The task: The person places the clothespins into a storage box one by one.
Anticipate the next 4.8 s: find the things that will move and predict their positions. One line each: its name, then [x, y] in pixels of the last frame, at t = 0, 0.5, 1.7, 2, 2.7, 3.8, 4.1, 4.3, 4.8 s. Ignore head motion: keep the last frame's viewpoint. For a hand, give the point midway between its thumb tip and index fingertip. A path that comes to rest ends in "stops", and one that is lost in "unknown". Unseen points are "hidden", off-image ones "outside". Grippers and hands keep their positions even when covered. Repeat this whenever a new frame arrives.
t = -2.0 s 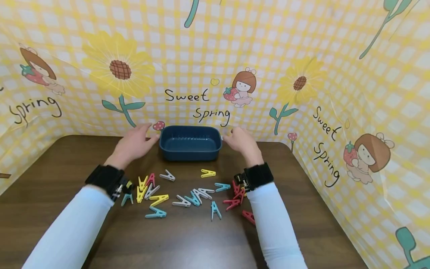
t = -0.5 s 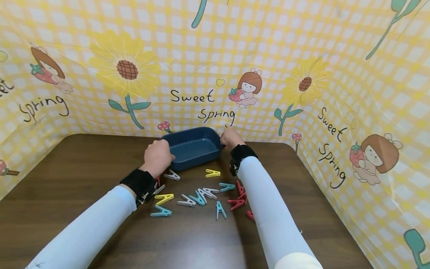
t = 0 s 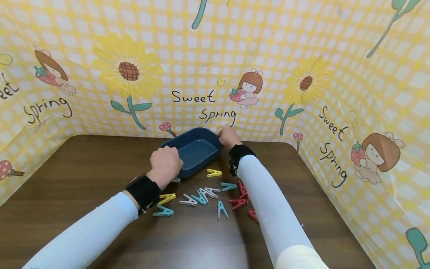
left hand: [168, 163] [167, 135] [167, 155] stops
right hand: [212, 139] [208, 147] [206, 144] [206, 143] [206, 144] [246, 178] [249, 185] [248, 188] [248, 191]

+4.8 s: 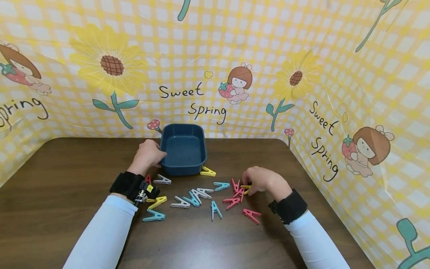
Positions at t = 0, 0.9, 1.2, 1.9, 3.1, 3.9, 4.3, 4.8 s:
yellow clothespin: [246, 189] [249, 183] [248, 176] [192, 142] [175, 146] stops
right hand: [240, 190] [243, 184] [241, 177] [190, 144] [171, 138] [174, 123] [201, 126] [205, 155]

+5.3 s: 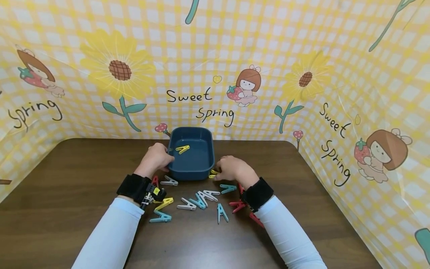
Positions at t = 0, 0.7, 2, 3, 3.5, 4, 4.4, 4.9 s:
yellow clothespin: [214, 174] [216, 177] [226, 154] [186, 157] stops
right hand: [210, 176] [211, 176] [221, 156] [185, 152] [183, 147] [198, 142] [234, 170] [241, 185]

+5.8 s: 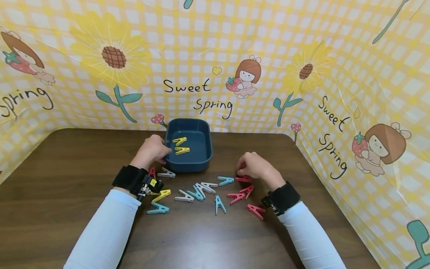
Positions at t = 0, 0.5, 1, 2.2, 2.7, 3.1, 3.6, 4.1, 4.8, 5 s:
red clothespin: [243, 179] [244, 179] [245, 179] [194, 146] [184, 156] [179, 151] stops
right hand: [232, 171] [234, 174] [234, 174] [181, 144] [173, 154] [168, 148] [174, 138] [207, 149] [254, 202] [253, 211]

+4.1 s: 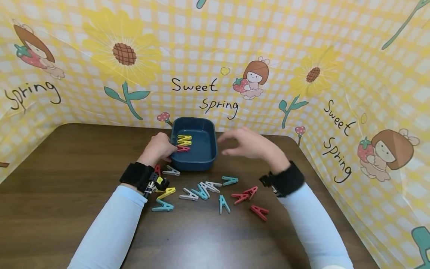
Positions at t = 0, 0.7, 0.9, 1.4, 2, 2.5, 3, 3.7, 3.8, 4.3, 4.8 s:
red clothespin: [259, 212] [259, 212] [259, 212] [258, 210] [257, 205] [256, 193] [223, 146] [185, 151] [184, 152] [181, 152] [185, 154]
right hand: [213, 149] [258, 202] [258, 211] [259, 213] [257, 206] [254, 196] [223, 149] [183, 146] [182, 147] [181, 150] [182, 141]

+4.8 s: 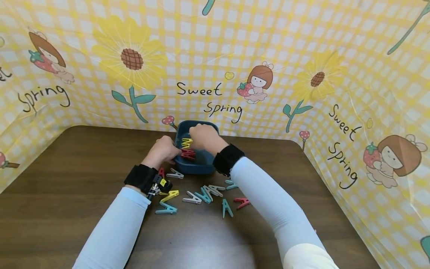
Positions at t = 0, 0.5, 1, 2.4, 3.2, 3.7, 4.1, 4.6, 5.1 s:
red clothespin: [254, 196] [254, 196] [254, 196] [252, 194] [252, 195] [252, 193] [256, 181] [239, 150] [211, 142]
right hand: [186, 144] [213, 152] [242, 186] [243, 200] [243, 200] [244, 200] [245, 186] [228, 153] [203, 142]

